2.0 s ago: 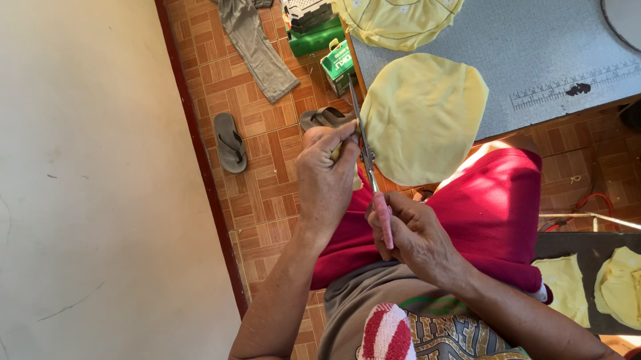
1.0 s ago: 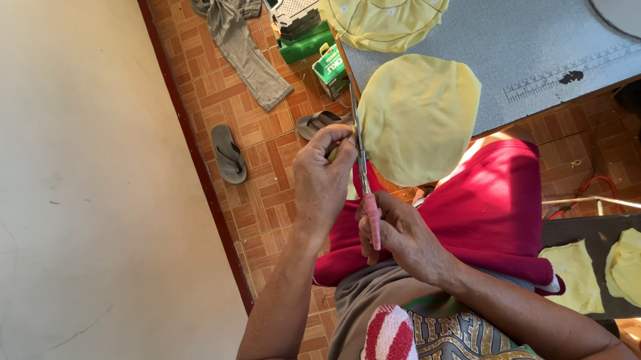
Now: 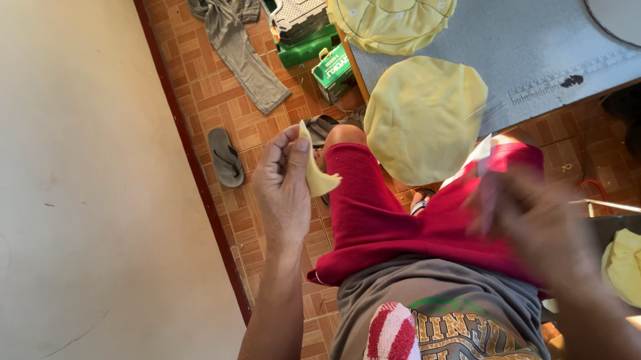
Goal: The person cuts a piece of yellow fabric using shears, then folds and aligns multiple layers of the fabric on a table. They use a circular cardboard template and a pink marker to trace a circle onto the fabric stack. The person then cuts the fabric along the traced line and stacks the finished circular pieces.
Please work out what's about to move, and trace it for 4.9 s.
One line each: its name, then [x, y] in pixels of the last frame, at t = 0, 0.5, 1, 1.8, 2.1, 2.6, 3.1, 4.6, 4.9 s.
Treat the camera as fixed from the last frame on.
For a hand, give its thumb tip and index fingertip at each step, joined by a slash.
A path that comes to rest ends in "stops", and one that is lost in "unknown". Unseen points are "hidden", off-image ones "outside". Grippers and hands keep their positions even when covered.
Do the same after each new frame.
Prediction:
metal shears with pink-wrapped handle: [485, 165] [508, 61] [472, 63] stops
round plain yellow fabric piece: [425, 120] [425, 120] [425, 120] [425, 120] [425, 120] [425, 120] [350, 124] [555, 168] [601, 223]
small yellow fabric scrap: [316, 170] [448, 140] [629, 239] outside hidden hidden hidden hidden hidden
left hand: [300, 141]/[305, 127] [444, 119]/[448, 99] outside [600, 286]/[597, 283] [598, 292]/[598, 288] [469, 213]/[463, 206] [400, 236]/[395, 215] [516, 131]/[532, 140] [590, 191]/[604, 197]
right hand: [479, 196]/[472, 195] [546, 92]/[558, 84] outside/[622, 247] outside outside [509, 182]/[498, 171] [384, 166]/[373, 163] outside/[635, 165] outside

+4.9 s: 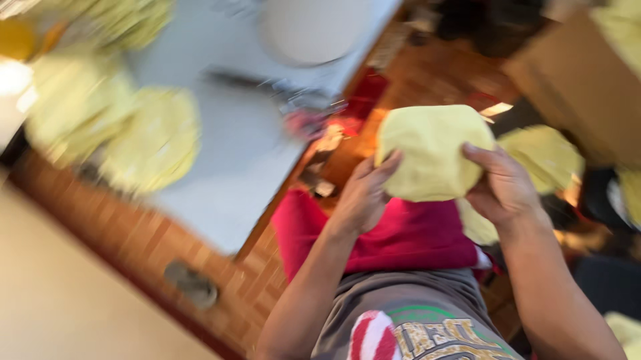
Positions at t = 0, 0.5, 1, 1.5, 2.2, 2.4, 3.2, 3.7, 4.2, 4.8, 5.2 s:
round plain yellow fabric piece: [433, 152] [470, 170] [510, 194] outside outside outside outside hidden hidden hidden hidden
yellow dotted fabric with traced circles: [152, 140] [152, 140] [152, 140] [152, 140] [152, 140] [152, 140] [152, 140] [152, 140] [152, 140] [105, 190] [100, 180]
left hand: [396, 155]/[411, 145] [478, 158]/[493, 147] [545, 193]/[559, 187] [546, 190]/[553, 181] [541, 186]/[547, 184] [541, 187]/[547, 186] [511, 194]/[524, 189] [463, 214]/[471, 200] [276, 232]/[272, 213] [93, 223]/[84, 233] [102, 216]/[88, 221]
right hand: [466, 146]/[454, 125] [576, 174]/[534, 149] [616, 222]/[597, 198] outside outside outside outside [498, 176]/[494, 168] [250, 114]/[245, 105] [157, 150]/[156, 149] [151, 141]/[154, 143]

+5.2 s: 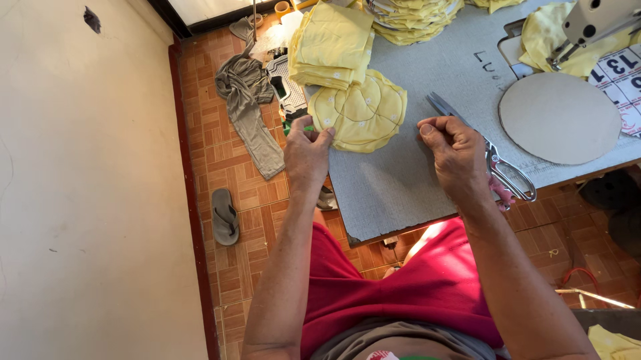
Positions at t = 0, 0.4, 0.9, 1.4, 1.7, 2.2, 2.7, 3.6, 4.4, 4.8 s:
stack of yellow fabric squares: hidden hidden hidden [321, 44] [319, 41] [319, 43] [316, 42] [319, 48] [349, 140] [383, 174]
yellow dotted fabric with traced circles: [359, 112] [362, 109] [369, 107] [368, 101] stops
left hand: [331, 130]/[315, 122] [339, 128]/[329, 137] [361, 127]/[347, 132] [357, 125]/[327, 105] [357, 124]/[333, 108] [358, 125]/[337, 110] [358, 123]/[338, 111] [358, 122]/[338, 110] [291, 128]/[349, 114] [341, 147]/[380, 137]
right hand: [424, 128]/[419, 128] [425, 126]/[420, 125] [380, 93]/[382, 87] [331, 77]/[331, 54] [330, 62]/[331, 56] [330, 73]/[331, 55] [335, 56]/[335, 56] [335, 51]/[341, 48] [379, 163]/[361, 150] [421, 161]/[410, 155]

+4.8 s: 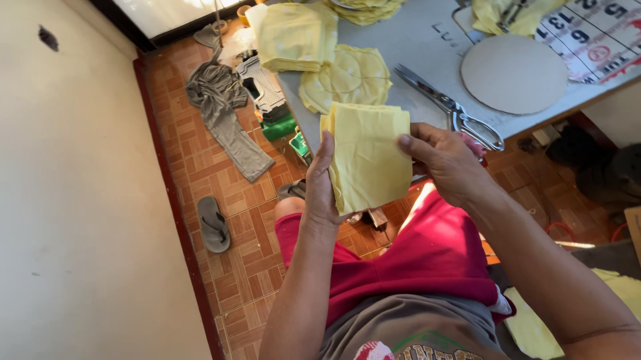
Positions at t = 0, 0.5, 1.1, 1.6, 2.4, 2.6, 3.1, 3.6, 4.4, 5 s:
stack of yellow fabric squares: [368, 156] [373, 166] [375, 168] [384, 161] [374, 162] [379, 163] [365, 147] [368, 146] [363, 151] [362, 150]
left hand: [323, 132]/[361, 120] [333, 142]/[370, 132] [324, 144]/[363, 132] [316, 145]/[363, 131] [316, 144]/[364, 129] [314, 141]/[363, 129] [346, 120]/[351, 111] [382, 132]/[356, 110] [371, 125]/[362, 134] [351, 128]/[356, 138]
right hand: [404, 140]/[392, 136] [403, 141]/[404, 136] [401, 148]/[408, 128] [415, 113]/[410, 104] [392, 117]/[386, 114] [388, 113]/[379, 114] [380, 112]/[375, 110] [416, 91]/[378, 117] [398, 107]/[374, 121] [390, 122]/[398, 100]

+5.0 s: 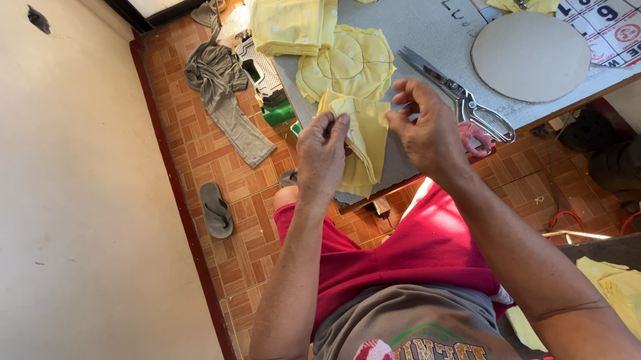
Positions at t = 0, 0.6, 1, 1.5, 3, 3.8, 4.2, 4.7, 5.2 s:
stack of yellow fabric squares: [359, 142] [357, 148] [357, 145] [359, 147] [350, 148] [350, 149] [355, 146] [340, 137] [347, 144]
left hand: [347, 119]/[352, 129] [355, 124]/[357, 116] [346, 117]/[351, 126] [352, 125]/[350, 118] [346, 123]/[344, 113] [344, 123]/[342, 119] [349, 121]/[347, 117] [404, 147]/[385, 135] [354, 170]/[316, 148]
right hand: [388, 111]/[395, 87] [369, 132]/[350, 113] [363, 110]/[355, 90] [350, 118]/[344, 99] [355, 119]/[352, 110] [358, 129]/[359, 120] [360, 93]/[357, 88] [376, 92]/[373, 96] [380, 103]/[379, 93]

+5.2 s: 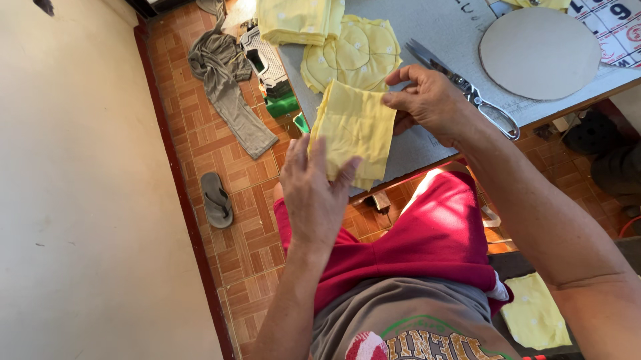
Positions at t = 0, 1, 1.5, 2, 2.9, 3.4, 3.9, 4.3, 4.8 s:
stack of yellow fabric squares: [355, 132] [337, 167] stops
thin yellow fabric square layer: hidden hidden hidden hidden [352, 140] [349, 145] [351, 132] [356, 130] [392, 123]
left hand: [358, 163]/[320, 140] [326, 115]/[318, 104] [319, 172]/[321, 166] [332, 163]/[326, 155] [351, 170]/[337, 152] [325, 142]/[318, 139] [336, 132]/[333, 133] [351, 148]/[334, 114] [322, 128]/[346, 118]
right hand: [387, 96]/[385, 87] [425, 147]/[430, 142] [363, 199]/[356, 173] [358, 208]/[352, 181] [353, 136]/[357, 138] [356, 135]/[352, 135] [358, 139]/[361, 118] [367, 153]/[350, 108] [408, 115]/[421, 100]

